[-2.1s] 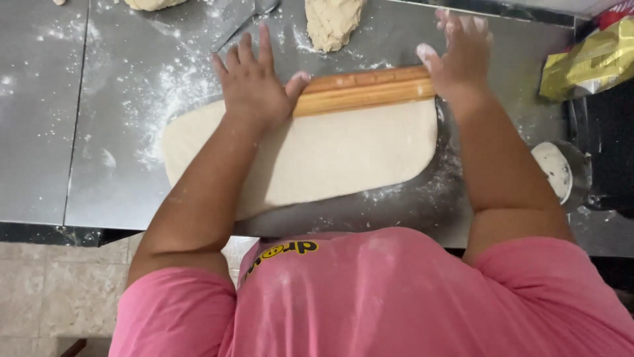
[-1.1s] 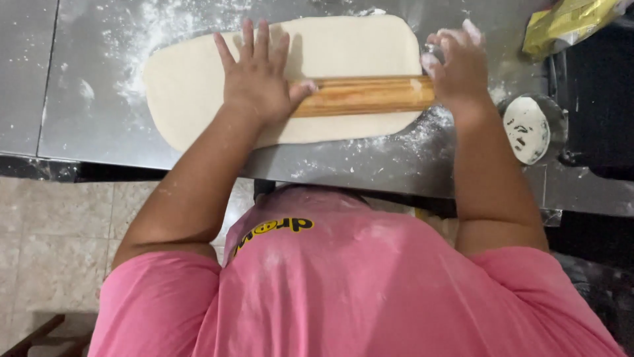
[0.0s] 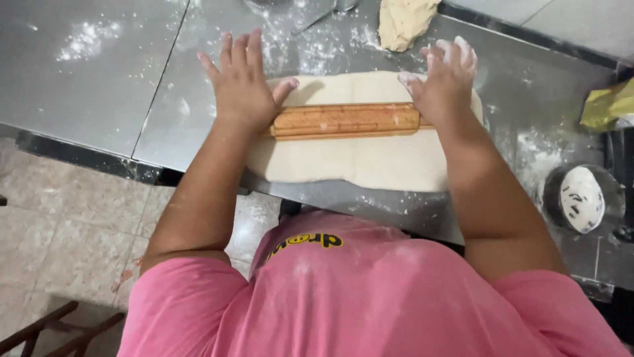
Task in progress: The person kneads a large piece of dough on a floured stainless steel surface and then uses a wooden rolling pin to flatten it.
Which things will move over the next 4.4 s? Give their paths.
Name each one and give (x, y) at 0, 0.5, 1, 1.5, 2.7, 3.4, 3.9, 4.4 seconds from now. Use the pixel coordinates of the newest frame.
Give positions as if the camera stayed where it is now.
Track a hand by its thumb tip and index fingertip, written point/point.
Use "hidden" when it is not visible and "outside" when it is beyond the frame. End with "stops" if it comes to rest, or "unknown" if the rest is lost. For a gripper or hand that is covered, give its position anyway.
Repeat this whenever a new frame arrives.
wooden rolling pin: (345, 120) (360, 180) (301, 106) (302, 145) (538, 150) (543, 153) stops
large sheet of dough: (359, 134) (359, 134) (359, 134) (359, 134) (367, 134) (363, 128) (369, 126) (398, 129)
left hand: (294, 71)/(259, 29) (300, 195)/(287, 165) (229, 98)/(202, 74) (250, 173)/(207, 122) (308, 115)/(277, 90) (273, 64)/(253, 46) (271, 111)/(255, 93) (346, 25)/(343, 34)
right hand: (409, 69)/(427, 50) (416, 191)/(435, 161) (360, 92)/(366, 71) (353, 161)/(358, 102) (530, 210)/(550, 215) (318, 204)/(314, 187) (252, 178)/(247, 158) (360, 153)/(361, 126)

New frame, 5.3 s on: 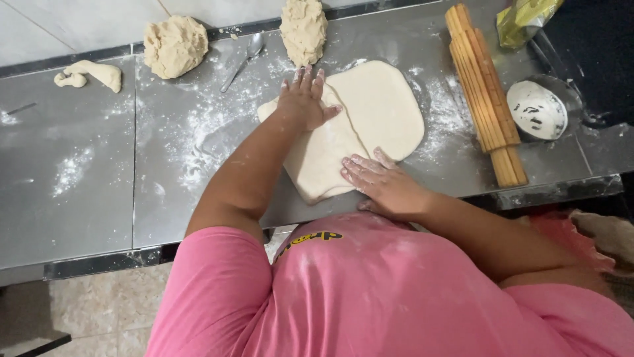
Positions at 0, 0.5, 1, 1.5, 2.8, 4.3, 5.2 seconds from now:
large sheet of dough: (342, 129) (345, 127) (348, 125) (345, 127) (306, 145) (307, 150) (299, 149)
left hand: (341, 106)/(323, 71) (356, 130)/(339, 85) (379, 74)/(379, 53) (365, 69)/(374, 56) (315, 116)/(293, 90) (322, 146)/(284, 110) (244, 139)/(246, 123)
right hand: (357, 204)/(341, 170) (368, 212)/(359, 177) (405, 132)/(417, 121) (396, 129)/(408, 109) (337, 207)/(317, 162) (526, 46)/(524, 36) (285, 100)/(276, 93)

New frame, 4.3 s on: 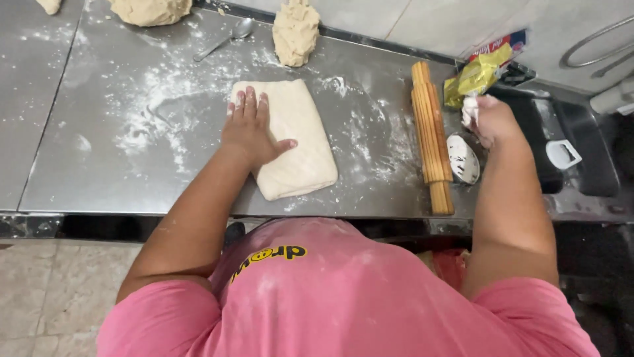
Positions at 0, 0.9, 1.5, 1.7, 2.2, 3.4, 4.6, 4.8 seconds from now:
large sheet of dough: (284, 139) (277, 135) (282, 134) (286, 135) (287, 138) (269, 129) stops
left hand: (296, 141)/(262, 96) (212, 113)/(217, 96) (242, 108)/(227, 96) (258, 89)/(241, 90) (281, 113)/(256, 94) (332, 168)/(326, 118) (203, 148)/(186, 130) (206, 149)/(189, 133)
right hand: (465, 107)/(463, 100) (279, 81)/(268, 73) (302, 135)/(312, 96) (312, 86)/(310, 89) (289, 106)/(291, 98) (465, 154)/(467, 146) (408, 74)/(392, 70) (327, 84)/(314, 77)

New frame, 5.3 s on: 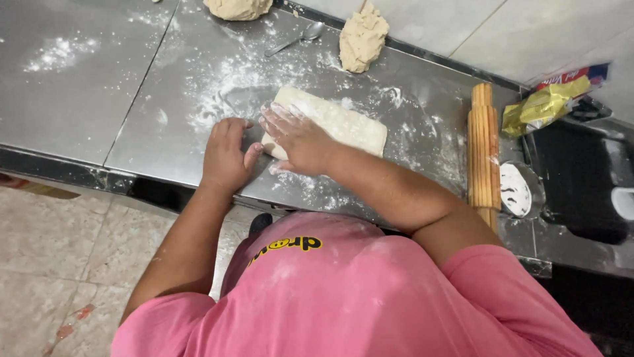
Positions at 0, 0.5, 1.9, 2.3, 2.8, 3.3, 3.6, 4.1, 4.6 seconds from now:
wooden rolling pin: (483, 158) (483, 158) (324, 131) (321, 115) (346, 73) (338, 94) (331, 103) (321, 127) (309, 163)
left hand: (262, 146)/(251, 127) (315, 136)/(298, 101) (262, 87)/(258, 53) (264, 122)/(257, 77) (302, 21)/outside (278, 123)/(270, 72) (282, 47)/(271, 14) (276, 116)/(270, 81) (251, 182)/(249, 135)
right hand: (275, 165)/(266, 120) (413, 183)/(430, 155) (393, 179)/(397, 146) (370, 180)/(392, 147) (402, 93)/(415, 88) (362, 174)/(403, 133) (408, 98)/(428, 94) (373, 154)/(389, 138) (344, 209)/(381, 183)

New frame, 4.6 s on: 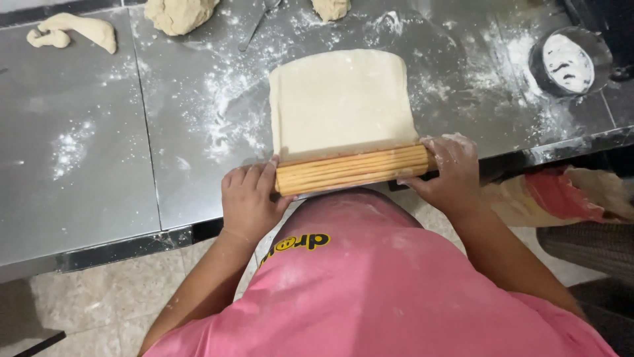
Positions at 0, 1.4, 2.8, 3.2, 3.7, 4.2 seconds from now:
wooden rolling pin: (352, 170) (341, 78) (358, 41) (372, 97) (376, 135) (368, 155)
left hand: (298, 196)/(275, 155) (304, 105)/(260, 49) (287, 9)/outside (313, 116)/(285, 75) (319, 122)/(297, 80) (299, 178)/(295, 145)
right hand: (395, 180)/(423, 140) (388, 105)/(410, 55) (409, 0)/outside (439, 90)/(451, 63) (427, 115)/(435, 83) (422, 157)/(445, 128)

